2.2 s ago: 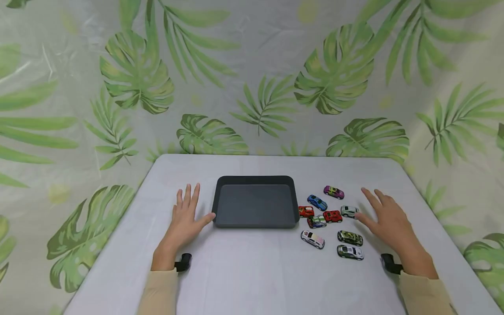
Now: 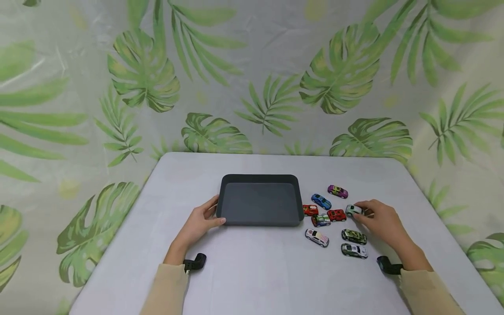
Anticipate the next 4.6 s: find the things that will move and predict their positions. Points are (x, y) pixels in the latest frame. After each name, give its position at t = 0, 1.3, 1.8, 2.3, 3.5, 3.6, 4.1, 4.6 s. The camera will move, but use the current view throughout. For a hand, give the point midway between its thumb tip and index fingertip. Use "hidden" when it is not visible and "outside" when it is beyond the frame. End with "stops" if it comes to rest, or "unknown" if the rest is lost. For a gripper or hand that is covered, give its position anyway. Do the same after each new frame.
pale mint toy car: (354, 211) (319, 185) (295, 179) (271, 173) (236, 176) (236, 176) (236, 189) (237, 189)
right hand: (356, 210) (320, 186) (296, 179) (271, 173) (238, 175) (238, 177) (239, 187) (240, 189)

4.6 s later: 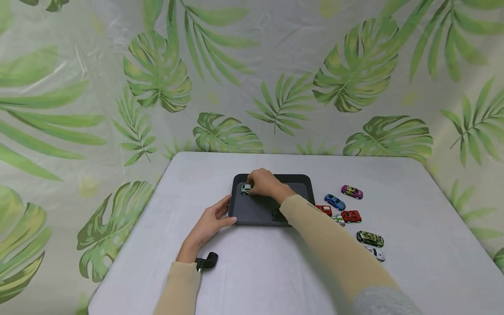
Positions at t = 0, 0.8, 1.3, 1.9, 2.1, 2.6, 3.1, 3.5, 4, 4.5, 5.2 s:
right hand: (251, 189) (253, 186) (258, 177) (275, 171) (284, 171) (317, 178) (342, 192) (352, 207) (354, 216) (354, 216) (360, 213)

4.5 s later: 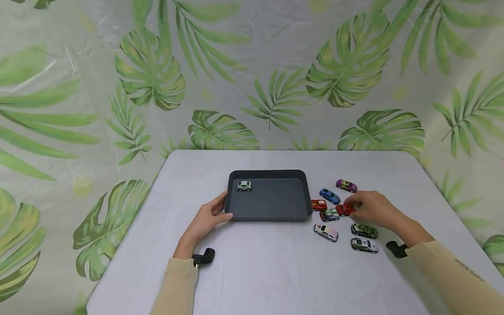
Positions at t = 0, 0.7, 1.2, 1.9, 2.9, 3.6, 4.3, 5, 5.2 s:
red toy car with dark windows: (345, 210) (350, 205) (344, 198) (319, 190) (273, 184) (249, 188) (244, 197) stops
right hand: (348, 210) (354, 207) (349, 200) (324, 193) (278, 187) (256, 191) (251, 199) stops

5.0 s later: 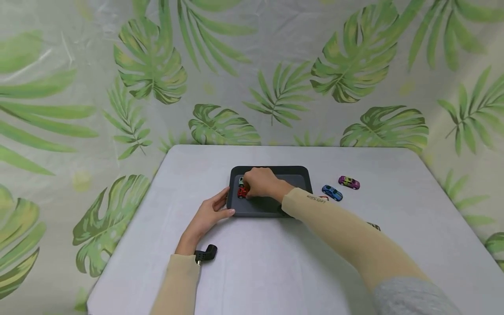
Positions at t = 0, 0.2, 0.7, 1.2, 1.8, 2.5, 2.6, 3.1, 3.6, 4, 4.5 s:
right hand: (250, 194) (251, 194) (250, 188) (256, 183) (276, 182) (304, 189) (310, 191) (336, 201) (339, 211) stops

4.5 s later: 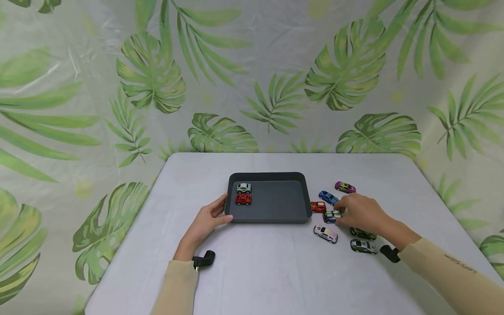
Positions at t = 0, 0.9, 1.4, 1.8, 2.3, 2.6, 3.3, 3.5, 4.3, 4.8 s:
green, white and blue toy car: (332, 216) (337, 210) (331, 203) (313, 199) (295, 200) (284, 203) (269, 208) (265, 208) (250, 208) (243, 209)
right hand: (337, 216) (342, 209) (337, 202) (318, 198) (300, 199) (289, 202) (273, 206) (270, 207) (256, 207) (249, 208)

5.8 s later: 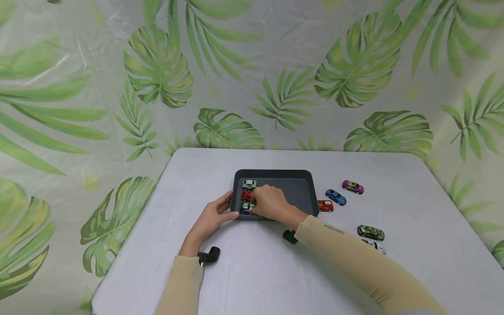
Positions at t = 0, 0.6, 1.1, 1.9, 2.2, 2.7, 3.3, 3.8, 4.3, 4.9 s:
blue toy car: (335, 197) (335, 197) (335, 197) (335, 197) (335, 197) (335, 197) (338, 197) (337, 195) (335, 194) (335, 186)
right hand: (254, 208) (260, 199) (277, 192) (316, 182) (326, 181) (333, 186) (334, 193) (334, 194) (334, 193) (335, 188)

